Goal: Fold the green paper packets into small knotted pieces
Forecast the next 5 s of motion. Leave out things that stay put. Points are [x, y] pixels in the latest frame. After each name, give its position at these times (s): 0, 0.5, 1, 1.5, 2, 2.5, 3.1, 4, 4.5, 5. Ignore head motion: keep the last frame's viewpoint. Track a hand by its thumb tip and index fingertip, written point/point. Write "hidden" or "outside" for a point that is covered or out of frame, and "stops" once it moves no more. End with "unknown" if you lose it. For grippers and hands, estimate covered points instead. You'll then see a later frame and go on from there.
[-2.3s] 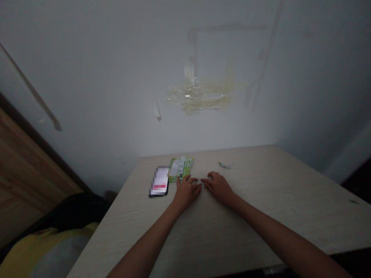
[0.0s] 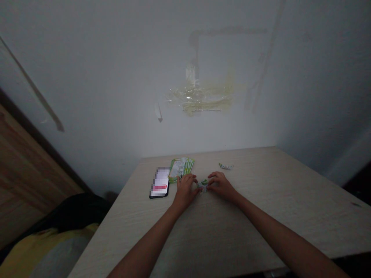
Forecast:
left hand: [199, 188]/[198, 184] [197, 185]/[198, 182] [199, 191]/[201, 187] [200, 192]/[200, 190] [198, 189]/[199, 189] [199, 186]/[198, 188] [199, 186]/[199, 184] [199, 188]/[202, 186] [202, 192]/[206, 189] [201, 191]/[206, 188]

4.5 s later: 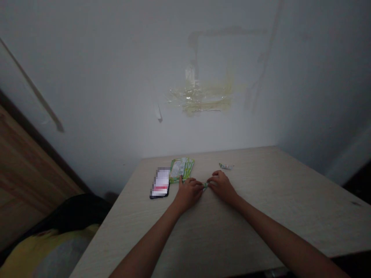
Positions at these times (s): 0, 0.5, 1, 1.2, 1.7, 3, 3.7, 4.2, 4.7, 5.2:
right hand: [210, 184]/[208, 181] [210, 184]/[206, 183] [208, 186]/[206, 185] [208, 186]/[205, 185] [207, 185]/[205, 182] [209, 185]/[205, 185] [209, 187]/[206, 187] [210, 187]/[207, 187] [209, 189]/[207, 190] [209, 190]/[207, 190]

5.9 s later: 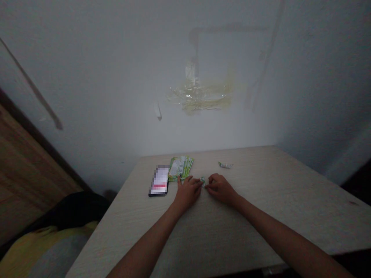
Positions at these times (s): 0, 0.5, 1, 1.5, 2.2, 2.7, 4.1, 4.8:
right hand: [208, 188]/[208, 190] [208, 187]/[205, 185] [207, 184]/[205, 182] [206, 180]/[204, 177] [208, 180]/[206, 179] [208, 183]/[204, 182] [208, 192]/[204, 192] [208, 186]/[204, 184]

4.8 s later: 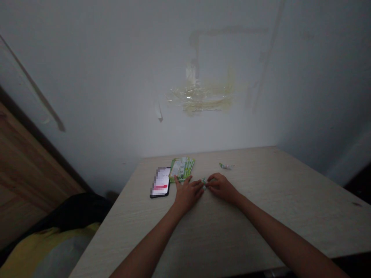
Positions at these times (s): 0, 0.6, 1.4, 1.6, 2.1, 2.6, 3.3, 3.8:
right hand: [209, 187]/[206, 186] [209, 183]/[206, 180] [210, 186]/[207, 183] [209, 187]/[207, 185] [209, 186]/[207, 185] [207, 185]/[206, 181] [208, 184]/[204, 178] [209, 182]/[204, 176]

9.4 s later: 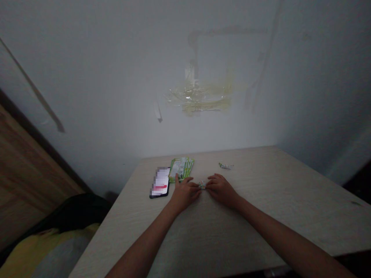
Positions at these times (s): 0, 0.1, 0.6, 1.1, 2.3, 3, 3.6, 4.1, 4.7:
right hand: [209, 190]/[205, 190] [209, 190]/[205, 190] [209, 192]/[205, 192] [208, 192]/[204, 192] [205, 189]/[205, 191] [206, 187]/[202, 186] [206, 187]/[204, 182] stops

